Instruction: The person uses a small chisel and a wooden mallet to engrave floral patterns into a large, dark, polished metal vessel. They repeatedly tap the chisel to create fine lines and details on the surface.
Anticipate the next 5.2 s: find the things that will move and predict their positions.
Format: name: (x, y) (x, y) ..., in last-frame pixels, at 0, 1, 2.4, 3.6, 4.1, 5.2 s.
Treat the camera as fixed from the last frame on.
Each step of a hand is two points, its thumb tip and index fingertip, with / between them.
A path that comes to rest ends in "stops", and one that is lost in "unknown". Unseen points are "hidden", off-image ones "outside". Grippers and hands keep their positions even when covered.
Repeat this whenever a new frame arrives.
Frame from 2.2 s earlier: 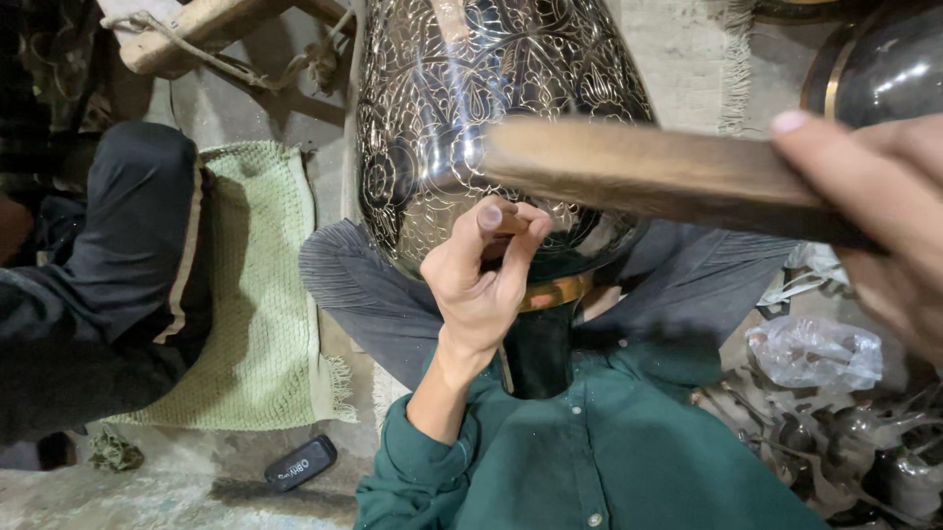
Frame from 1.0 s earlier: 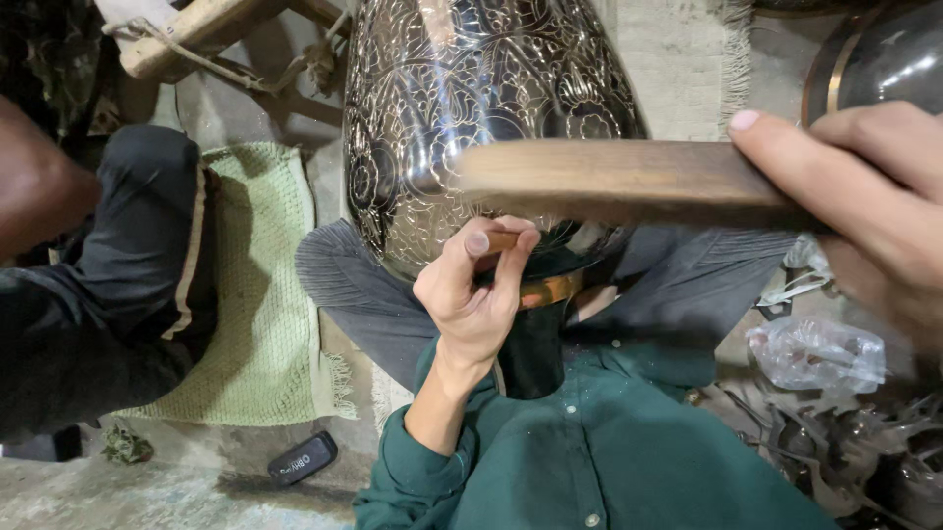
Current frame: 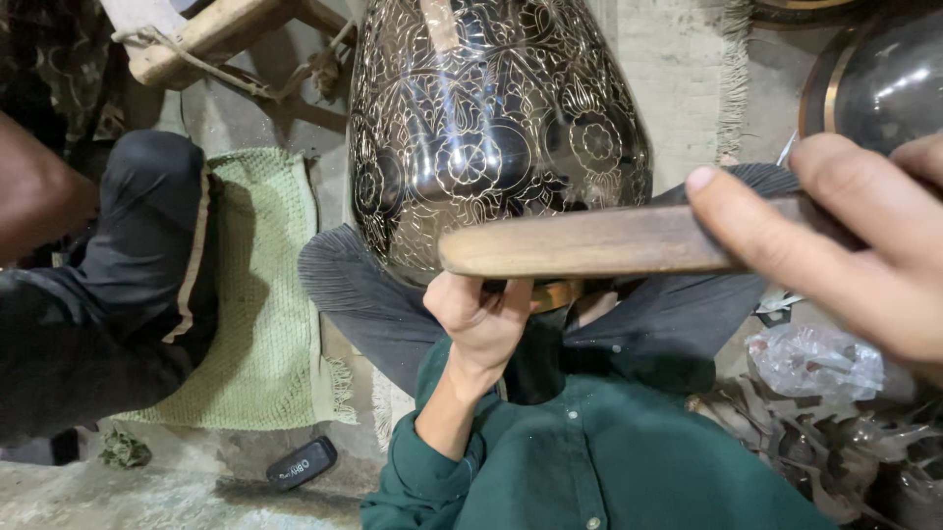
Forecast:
small orange-handled chisel: hidden (510, 167) (475, 253) (582, 182) (559, 154) (525, 149)
flat wooden mallet stick: (656, 240) (734, 114) (602, 182) hidden (823, 221) (774, 64)
left hand: (522, 257)/(507, 243) (529, 197)/(512, 130) (508, 229)/(469, 213) (579, 218)/(611, 151) (568, 193)/(584, 133) (539, 181)/(521, 105)
right hand: (790, 226)/(706, 187) (832, 185)/(819, 91) (706, 130)/(647, 44) unknown

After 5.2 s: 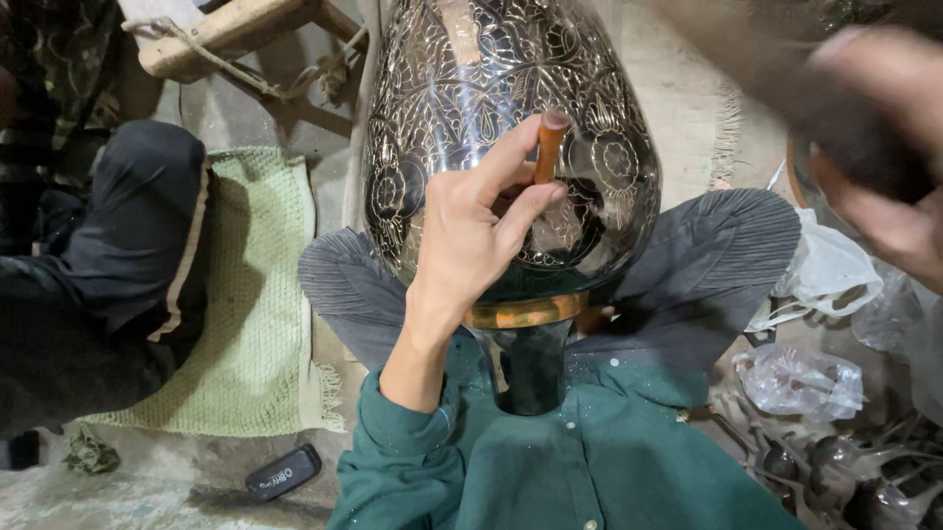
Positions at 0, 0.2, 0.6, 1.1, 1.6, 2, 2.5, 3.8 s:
small orange-handled chisel: (547, 156) (550, 163) (514, 184) (505, 222) (558, 187) (504, 252) (592, 189) (662, 288)
flat wooden mallet stick: (788, 88) (813, 82) (738, 132) (677, 131) (723, 122) (678, 195) (775, 161) (749, 375)
left hand: (557, 189)/(546, 113) (553, 191)/(548, 120) (541, 202)/(517, 154) (540, 224)/(490, 200) (561, 212)/(557, 164) (539, 228)/(518, 203) (592, 216)/(601, 164) (628, 300)/(677, 289)
right hand: (802, 157)/(817, 45) (800, 159)/(797, 79) (834, 197)/(821, 106) (830, 191)/(782, 104) (846, 190)/(826, 98) (844, 201)/(779, 123) (873, 237)/(861, 151) (695, 358)/(731, 348)

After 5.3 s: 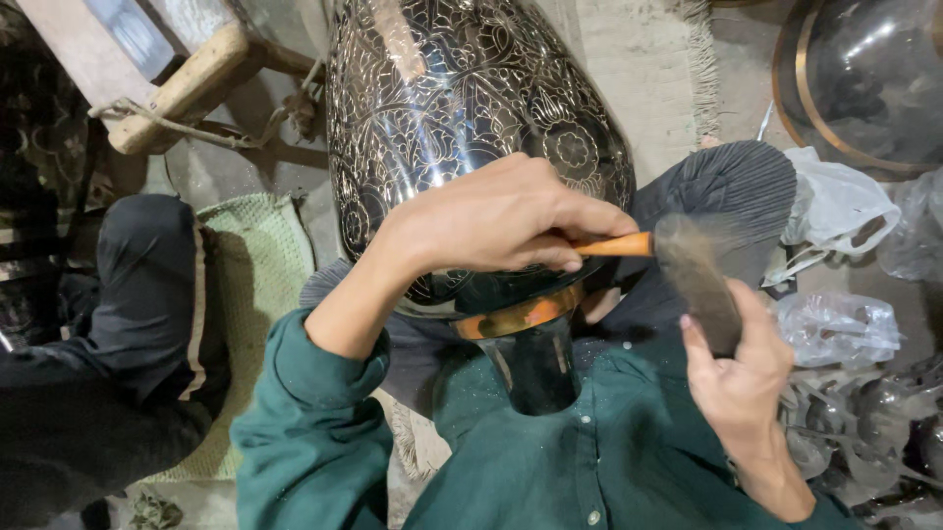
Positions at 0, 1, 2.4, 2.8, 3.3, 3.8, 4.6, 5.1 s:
small orange-handled chisel: (607, 246) (490, 228) (504, 243) (506, 244) (300, 201) (317, 202) (264, 244) (413, 178)
flat wooden mallet stick: (701, 287) (645, 164) (643, 174) (669, 198) (653, 320) (651, 324) (652, 323) (728, 255)
left hand: (585, 273)/(643, 229) (512, 231)/(491, 204) (528, 247)/(508, 247) (523, 244)/(508, 245) (314, 202)/(312, 201) (330, 197)/(340, 187) (281, 235)/(279, 226) (458, 207)/(430, 157)
right hand: (699, 316)/(739, 293) (780, 157)/(709, 106) (791, 197)/(719, 116) (799, 224)/(738, 135) (655, 296)/(682, 271) (627, 104)/(588, 119) (626, 291)/(659, 255) (693, 291)/(705, 270)

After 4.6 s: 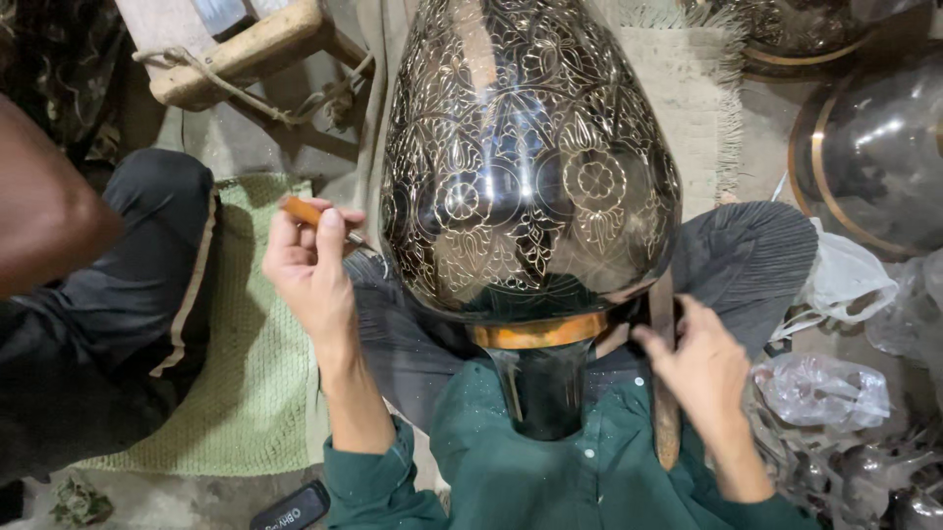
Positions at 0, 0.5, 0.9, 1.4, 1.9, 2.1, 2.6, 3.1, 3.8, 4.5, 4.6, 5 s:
small orange-handled chisel: (315, 218) (500, 179) (557, 163) (566, 158) (576, 170) (576, 175) (631, 191) (665, 245) (663, 234) (640, 201) (631, 199) (570, 194)
flat wooden mallet stick: (665, 361) (747, 307) (723, 287) (730, 174) (760, 85) (742, 118) (798, 188) (733, 300) (783, 306) (780, 222) (767, 195) (736, 148)
left hand: (334, 213)/(333, 203) (539, 214)/(520, 161) (581, 194)/(563, 124) (587, 190)/(570, 129) (587, 201)/(583, 140) (586, 208)/(584, 145) (621, 233)/(652, 170) (634, 280)/(686, 238) (638, 267)/(690, 224) (628, 231)/(653, 179) (625, 230)/(649, 177) (577, 214)/(566, 169)
right hand: (647, 326)/(684, 296) (715, 336)/(726, 318) (699, 338)/(705, 317) (787, 248)/(785, 186) (808, 151)/(827, 77) (823, 176)/(823, 102) (796, 273)/(820, 220) (734, 332)/(774, 323) (716, 328)/(760, 307) (798, 269)/(817, 211) (812, 262)/(814, 194) (835, 191)/(803, 106)

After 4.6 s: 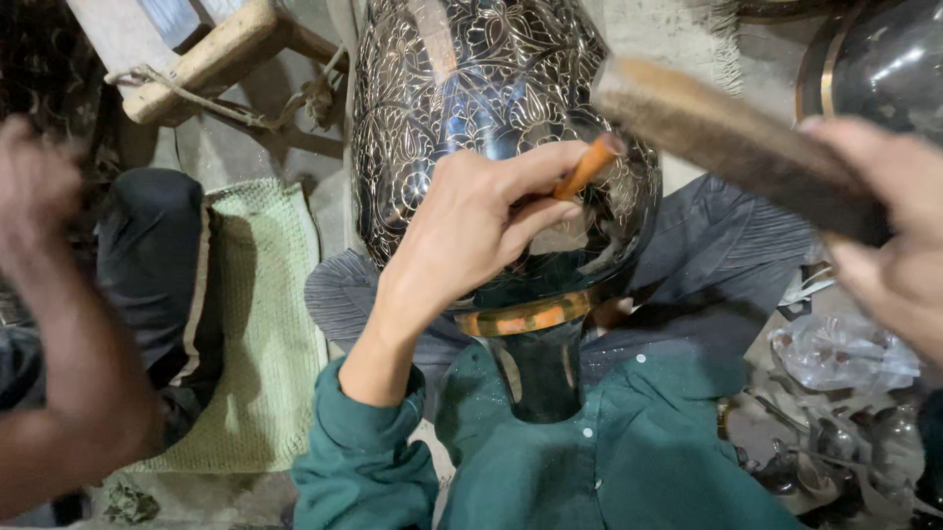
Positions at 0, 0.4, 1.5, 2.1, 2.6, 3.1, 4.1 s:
small orange-handled chisel: (581, 172) (519, 175) (536, 146) (513, 141) (590, 181) (613, 214) (581, 193)
flat wooden mallet stick: (744, 150) (695, 103) (823, 62) (753, 130) (709, 228) (734, 228) (748, 194)
left hand: (579, 206)/(595, 147) (530, 195)/(510, 149) (554, 181)/(539, 110) (544, 175)/(528, 111) (582, 224)/(608, 161) (600, 247)/(631, 202) (574, 229)/(590, 175)
right hand: (795, 218)/(789, 144) (804, 138)/(753, 49) (836, 146)/(786, 68) (819, 192)/(807, 120) (733, 289)/(755, 239) (755, 267)/(800, 221) (782, 238)/(795, 157)

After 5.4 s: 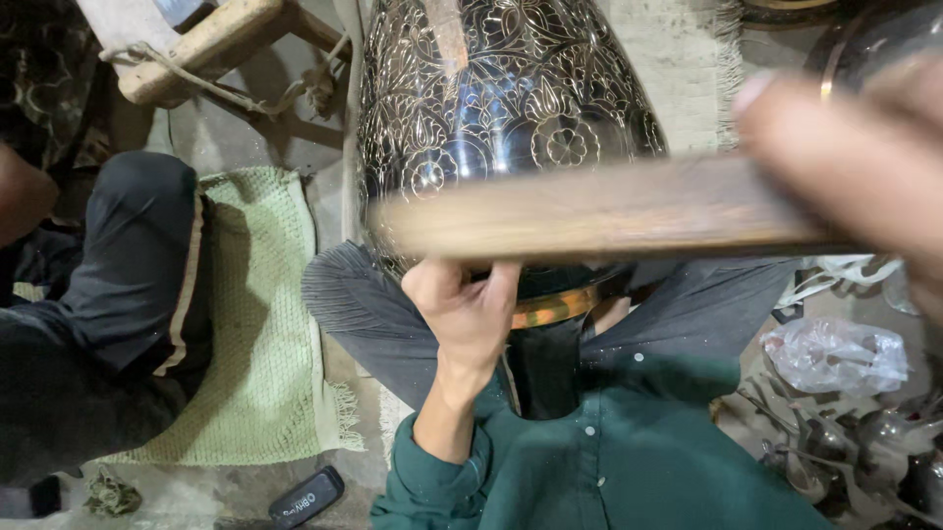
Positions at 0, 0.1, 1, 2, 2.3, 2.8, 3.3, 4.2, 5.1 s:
small orange-handled chisel: hidden hidden (597, 184) (650, 248) (651, 245) (615, 208) (576, 195) (584, 206) (584, 225)
flat wooden mallet stick: (641, 211) (677, 206) (791, 184) (763, 300) (845, 309) (775, 207) (789, 151) (770, 187) (725, 231)
left hand: (511, 239)/(501, 227) (515, 228)/(493, 209) (590, 222)/(618, 147) (615, 270)/(681, 239) (616, 268)/(675, 233) (603, 235)/(639, 176) (565, 221)/(585, 162) (577, 234)/(599, 185) (569, 246)/(588, 198)
right hand: (818, 194)/(763, 127) (839, 191)/(782, 129) (799, 237)/(823, 164) (751, 316)/(787, 297) (756, 310)/(803, 284) (811, 264)/(842, 207) (830, 221)/(833, 175) (828, 238)/(811, 168) (792, 287)/(805, 223)

